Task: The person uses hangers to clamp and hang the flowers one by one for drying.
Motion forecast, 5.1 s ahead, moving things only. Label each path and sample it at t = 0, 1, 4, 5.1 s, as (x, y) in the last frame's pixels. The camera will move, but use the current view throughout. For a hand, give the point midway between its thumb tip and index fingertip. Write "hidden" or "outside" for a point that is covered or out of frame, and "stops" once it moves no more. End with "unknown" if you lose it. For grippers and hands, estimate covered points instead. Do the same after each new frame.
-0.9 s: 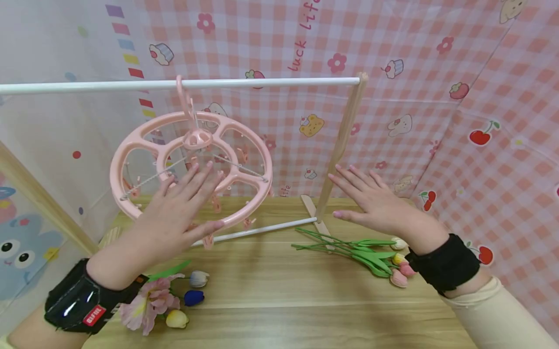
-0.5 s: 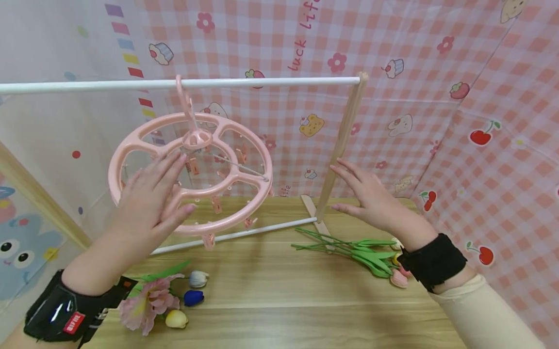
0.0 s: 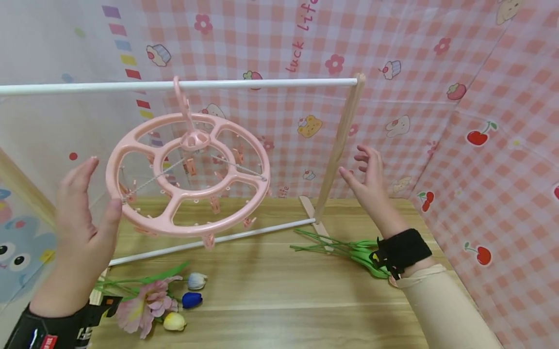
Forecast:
yellow tulip: (168, 320) (168, 320) (168, 320) (129, 297)
left hand: (114, 179) (49, 244) unknown
right hand: (344, 158) (335, 165) (329, 168) (329, 168)

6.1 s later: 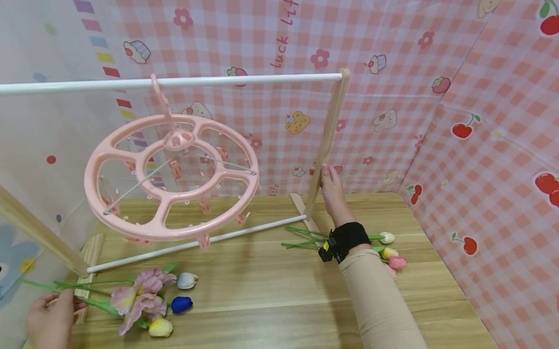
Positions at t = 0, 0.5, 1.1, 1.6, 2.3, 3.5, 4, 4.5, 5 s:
yellow tulip: (104, 306) (92, 298) (84, 286) (92, 280) (108, 267) (120, 262) (128, 262) (137, 263) (145, 262)
large pink ruffled flower: (138, 299) (146, 287) (154, 285) stops
left hand: (76, 286) (58, 275) (39, 267) (38, 260) (84, 251) (100, 246) (110, 247) (120, 246) (132, 247)
right hand: (318, 164) (318, 165) (318, 164) (318, 165) (318, 165) (307, 183) (256, 226) (215, 243) (198, 229)

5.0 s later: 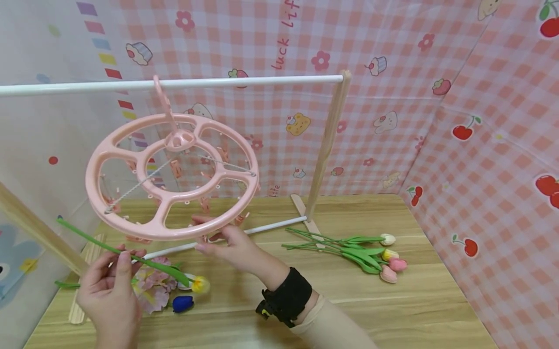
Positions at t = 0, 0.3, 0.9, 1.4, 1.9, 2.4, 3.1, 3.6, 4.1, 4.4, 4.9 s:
yellow tulip: (147, 263) (148, 262) (153, 262) (157, 261) (158, 262) (164, 262) (168, 258) (177, 254) (182, 255) stops
left hand: (133, 248) (134, 248) (138, 248) (142, 247) (145, 248) (151, 248) (160, 248) (168, 250) (173, 251) stops
right hand: (199, 230) (204, 236) stops

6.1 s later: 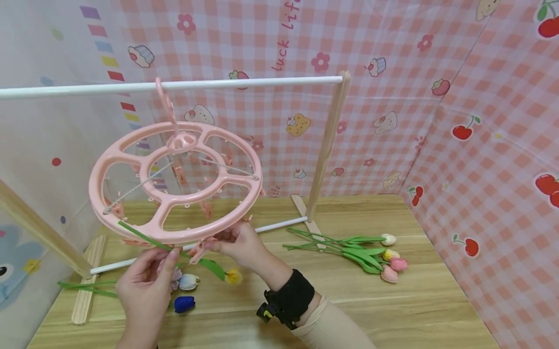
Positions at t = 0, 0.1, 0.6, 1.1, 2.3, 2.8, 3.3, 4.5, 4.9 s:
yellow tulip: (186, 255) (186, 255) (184, 252) (187, 251) (236, 227) stops
left hand: (177, 248) (177, 248) (176, 247) (174, 247) (160, 256) (137, 259) (126, 263) (119, 274) (128, 272)
right hand: (208, 235) (207, 235) (207, 237) (209, 236) (244, 221) (279, 201) (315, 181) (316, 165) (316, 166)

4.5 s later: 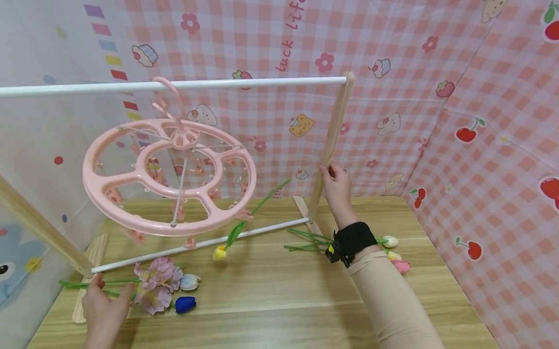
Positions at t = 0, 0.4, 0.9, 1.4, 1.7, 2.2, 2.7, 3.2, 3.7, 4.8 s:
dark blue tulip: (177, 304) (177, 304) (177, 304) (177, 304) (133, 297) (134, 297) (134, 300) (128, 294) (123, 291) (114, 301)
large pink ruffled flower: (156, 285) (156, 285) (156, 285) (156, 285) (156, 285) (156, 285) (159, 287) (157, 283) (171, 301) (179, 312)
left hand: (120, 273) (129, 271) (128, 272) (123, 280) (128, 280) (122, 282) (112, 281) (103, 276) (99, 268) (86, 271)

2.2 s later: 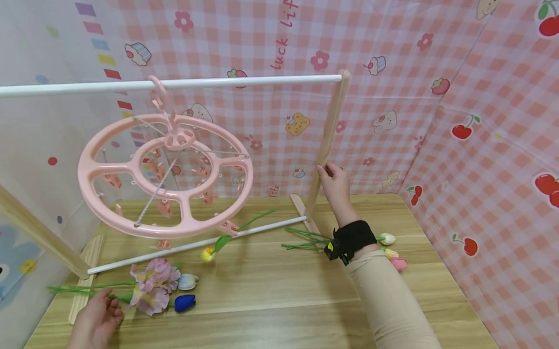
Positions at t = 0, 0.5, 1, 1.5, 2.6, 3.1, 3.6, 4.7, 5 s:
dark blue tulip: (130, 298) (130, 300) (124, 295) (118, 292) (109, 303) (109, 300) (100, 303) (84, 290) (87, 291)
large pink ruffled flower: (153, 286) (151, 288) (151, 284) (164, 303) (174, 313) (182, 302) (182, 310) (182, 315) (182, 315)
left hand: (118, 283) (108, 282) (99, 277) (94, 269) (81, 272) (76, 278) (67, 282) (49, 273) (50, 266)

